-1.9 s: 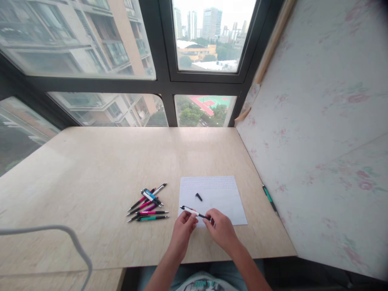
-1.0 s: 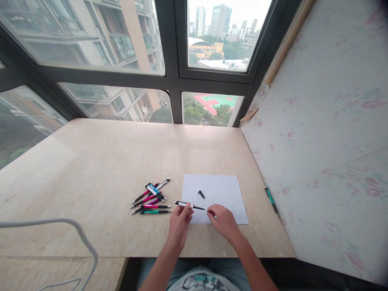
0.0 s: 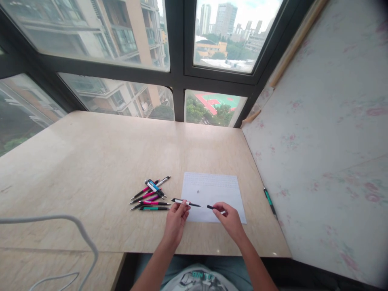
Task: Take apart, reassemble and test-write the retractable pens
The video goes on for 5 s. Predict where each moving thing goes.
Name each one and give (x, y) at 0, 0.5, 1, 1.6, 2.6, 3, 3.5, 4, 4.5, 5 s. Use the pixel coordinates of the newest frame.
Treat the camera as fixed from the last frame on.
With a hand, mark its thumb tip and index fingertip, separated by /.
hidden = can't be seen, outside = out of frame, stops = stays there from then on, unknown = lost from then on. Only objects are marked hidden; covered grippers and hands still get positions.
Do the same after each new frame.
white retractable pen: (186, 203) (198, 209) (181, 206) (190, 205) (200, 211) (201, 211) (200, 211) (202, 212) (214, 210) (228, 200)
black pen grip sleeve: (212, 208) (210, 212) (191, 208) (199, 207) (210, 213) (211, 214) (211, 214) hidden hidden hidden
silver pen tip cone: (198, 192) (198, 192) (199, 192) (213, 212) (215, 214) hidden hidden hidden hidden hidden
left hand: (186, 201)/(185, 202) (199, 208)/(199, 208) (183, 206)/(182, 206) (191, 204)/(190, 205) (201, 210)/(199, 209) (201, 211)/(200, 209) (201, 212)/(200, 210) (207, 214)/(202, 218) (194, 208)/(193, 205) (190, 215)/(194, 208)
right hand: (214, 210)/(212, 208) (207, 214)/(204, 211) (199, 195)/(197, 192) (213, 211)/(212, 211) (216, 208)/(213, 207) (217, 208)/(214, 221) (215, 211)/(216, 224) (205, 224)/(202, 210) (212, 218)/(221, 193) (228, 200)/(239, 189)

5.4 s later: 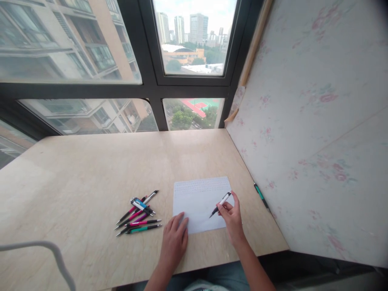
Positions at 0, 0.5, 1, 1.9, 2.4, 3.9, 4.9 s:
white retractable pen: (221, 205) (220, 205) (218, 204) (191, 206) (192, 204) stops
right hand: (220, 204)/(231, 192) (219, 205)/(230, 194) (212, 201)/(212, 204) (181, 197)/(181, 203) (181, 197)/(184, 207) stops

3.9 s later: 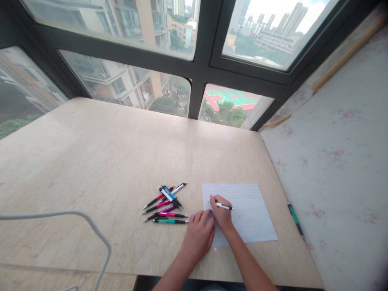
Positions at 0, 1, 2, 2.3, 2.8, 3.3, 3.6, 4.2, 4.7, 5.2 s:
white retractable pen: (221, 205) (223, 205) (226, 204) (239, 199) (240, 212) (240, 215) (240, 215) (241, 209) (242, 210) (252, 219)
right hand: (212, 196)/(212, 208) (214, 196)/(215, 207) (217, 195)/(217, 205) (230, 191)/(223, 196) (242, 212)/(240, 208) (249, 218)/(243, 213) (250, 219)/(244, 214) (239, 213)/(239, 194) (243, 211)/(244, 192) (251, 224)/(257, 198)

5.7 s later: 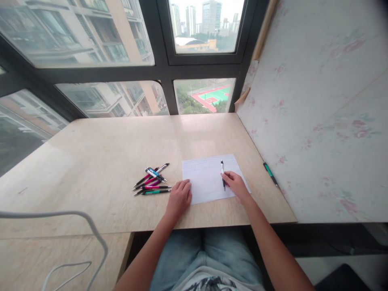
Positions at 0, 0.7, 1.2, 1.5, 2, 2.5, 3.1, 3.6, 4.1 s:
white retractable pen: (223, 175) (208, 179) (251, 175) (261, 175) (260, 176) (266, 173) stops
green retractable pen: (156, 192) (156, 192) (156, 192) (156, 192) (156, 192) (156, 192) (156, 192) (157, 193) (190, 183)
left hand: (190, 191)/(194, 186) (190, 190)/(193, 186) (190, 189)/(193, 184) (190, 189)/(194, 184) (190, 189)/(193, 185) (189, 189)/(193, 184) (184, 188)/(188, 184) (161, 194)/(165, 193) (193, 184)/(199, 181)
right hand: (223, 175)/(221, 177) (209, 181)/(211, 182) (253, 178)/(252, 178) (263, 177)/(264, 178) (265, 181)/(265, 181) (270, 178)/(271, 177) (232, 180)/(231, 179) (219, 184)/(217, 184) (210, 179)/(208, 178)

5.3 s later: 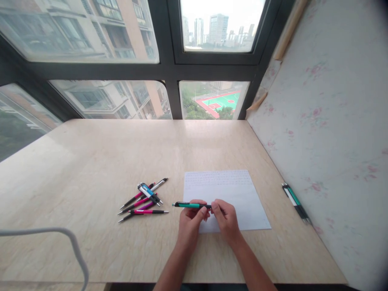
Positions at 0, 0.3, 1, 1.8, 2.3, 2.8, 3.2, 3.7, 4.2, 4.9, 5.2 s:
silver pen tip cone: hidden hidden hidden hidden (213, 202) (215, 202) (214, 202) (215, 202) (222, 192) (219, 191) (207, 189)
left hand: (206, 208)/(205, 206) (204, 208)/(206, 209) (202, 206)/(203, 208) (209, 210)/(209, 207) (203, 205)/(205, 204) (203, 205)/(206, 203) (204, 205)/(206, 203) (204, 205)/(207, 202) (201, 202)/(202, 200) (203, 204)/(205, 201) (198, 202)/(200, 200)
right hand: (214, 204)/(215, 218) (215, 205)/(218, 220) (212, 211)/(211, 219) (216, 200)/(222, 216) (213, 206)/(210, 206) (216, 205)/(215, 204) (215, 204)/(214, 206) (216, 201)/(213, 201) (223, 194)/(221, 195) (221, 193)/(218, 194) (209, 191)/(207, 192)

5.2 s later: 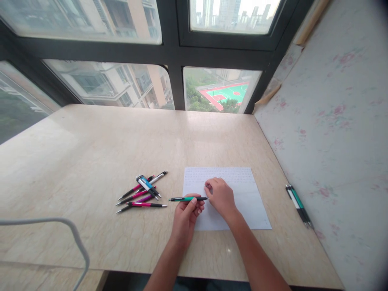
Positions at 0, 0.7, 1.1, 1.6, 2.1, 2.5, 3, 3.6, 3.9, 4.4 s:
green retractable pen: (189, 199) (194, 203) (196, 203) (195, 202) (190, 198) (194, 199) (195, 199) (203, 205) (196, 201) (198, 202)
black pen grip sleeve: (202, 199) (208, 205) (209, 204) (214, 203) (226, 190) (213, 187) (210, 187) stops
left hand: (196, 200)/(198, 197) (205, 205)/(207, 202) (203, 204)/(205, 202) (201, 203)/(203, 202) (192, 199)/(192, 195) (197, 201)/(198, 197) (198, 200)/(199, 197) (207, 206)/(209, 204) (199, 202)/(200, 199) (200, 202)/(203, 200)
right hand: (208, 187)/(206, 188) (216, 204)/(215, 214) (217, 203)/(217, 212) (215, 205)/(215, 205) (230, 193)/(229, 191) (217, 192)/(213, 188) (214, 194)/(209, 188) (213, 193)/(209, 188) (225, 192)/(217, 193) (215, 197)/(217, 212)

